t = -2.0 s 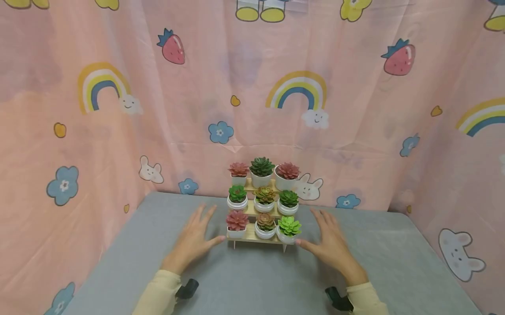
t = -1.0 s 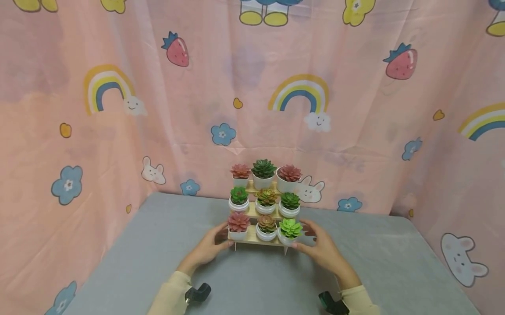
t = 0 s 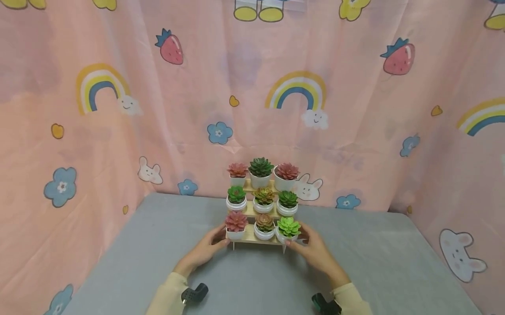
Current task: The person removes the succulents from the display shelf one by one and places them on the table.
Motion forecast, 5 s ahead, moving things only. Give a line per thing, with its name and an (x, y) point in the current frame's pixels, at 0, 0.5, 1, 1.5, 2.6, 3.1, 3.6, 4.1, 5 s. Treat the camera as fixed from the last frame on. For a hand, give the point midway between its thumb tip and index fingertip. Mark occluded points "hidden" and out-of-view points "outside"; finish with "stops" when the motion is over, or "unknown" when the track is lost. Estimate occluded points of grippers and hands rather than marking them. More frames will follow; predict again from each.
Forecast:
light green succulent in round white pot: (288, 230) (288, 231) (291, 229) (300, 227) (313, 223) (315, 224) (316, 229) (315, 232) (315, 236)
right hand: (294, 230) (294, 230) (297, 228) (305, 224) (317, 223) (319, 225) (322, 230) stops

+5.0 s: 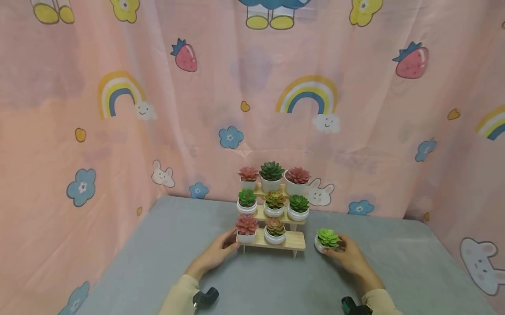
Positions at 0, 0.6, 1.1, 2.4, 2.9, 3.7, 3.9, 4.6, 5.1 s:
brown succulent in round white pot: (275, 231) (275, 231) (275, 231) (275, 231) (276, 233) (278, 237) (280, 236) (316, 230) (338, 225)
right hand: (334, 239) (339, 231) (326, 227) (286, 228) (282, 230) (285, 235) (287, 233) (323, 225) (342, 220)

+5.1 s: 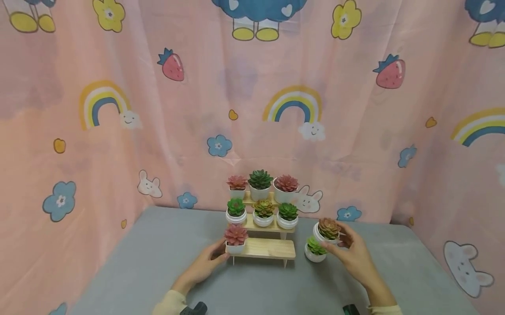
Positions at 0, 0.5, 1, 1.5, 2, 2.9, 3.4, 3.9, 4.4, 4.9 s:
brown succulent in round white pot: (327, 232) (342, 231) (344, 235) (343, 241) (343, 245) (342, 250) stops
right hand: (331, 227) (348, 227) (348, 232) (348, 239) (347, 242) (347, 245) (346, 247) (347, 248) (347, 248) (350, 240)

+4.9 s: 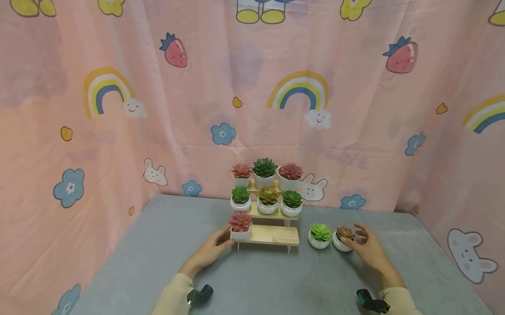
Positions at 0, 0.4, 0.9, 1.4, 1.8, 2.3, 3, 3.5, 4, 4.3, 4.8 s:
red succulent in square white pot: (240, 226) (240, 226) (240, 226) (240, 226) (240, 226) (240, 226) (240, 226) (242, 229) (249, 234) (256, 235) (270, 238)
right hand: (354, 228) (355, 219) (327, 221) (291, 231) (266, 229) (253, 223) (251, 223) (252, 227) (259, 232) (266, 232) (279, 234)

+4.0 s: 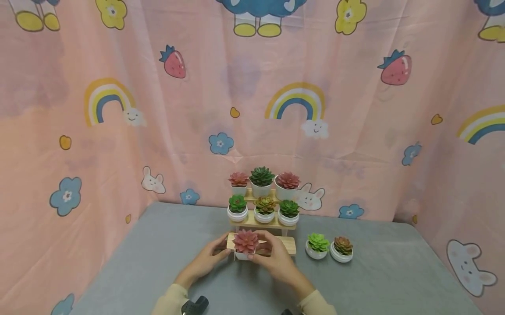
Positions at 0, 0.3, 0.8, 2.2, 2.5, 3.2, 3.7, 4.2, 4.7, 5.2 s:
red succulent in square white pot: (245, 244) (253, 245) (266, 248) (317, 241) (323, 241) (345, 239) (364, 235) (372, 242) (370, 246) (367, 248)
right hand: (256, 242) (263, 242) (276, 244) (326, 237) (334, 235) (356, 236) (377, 235) (385, 238) (383, 243) (379, 244)

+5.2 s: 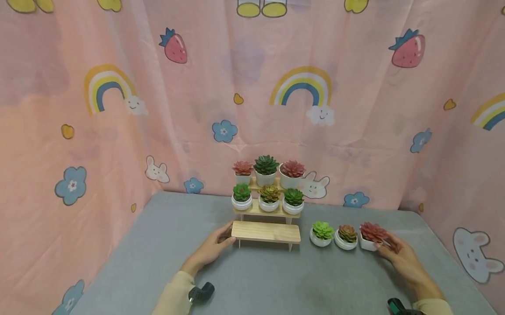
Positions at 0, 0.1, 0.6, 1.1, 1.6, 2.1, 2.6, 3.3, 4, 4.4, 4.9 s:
right hand: (384, 232) (383, 233) (384, 236) (385, 237) (386, 237) (392, 226) (389, 220) (364, 221) (334, 231) (331, 231) (319, 216)

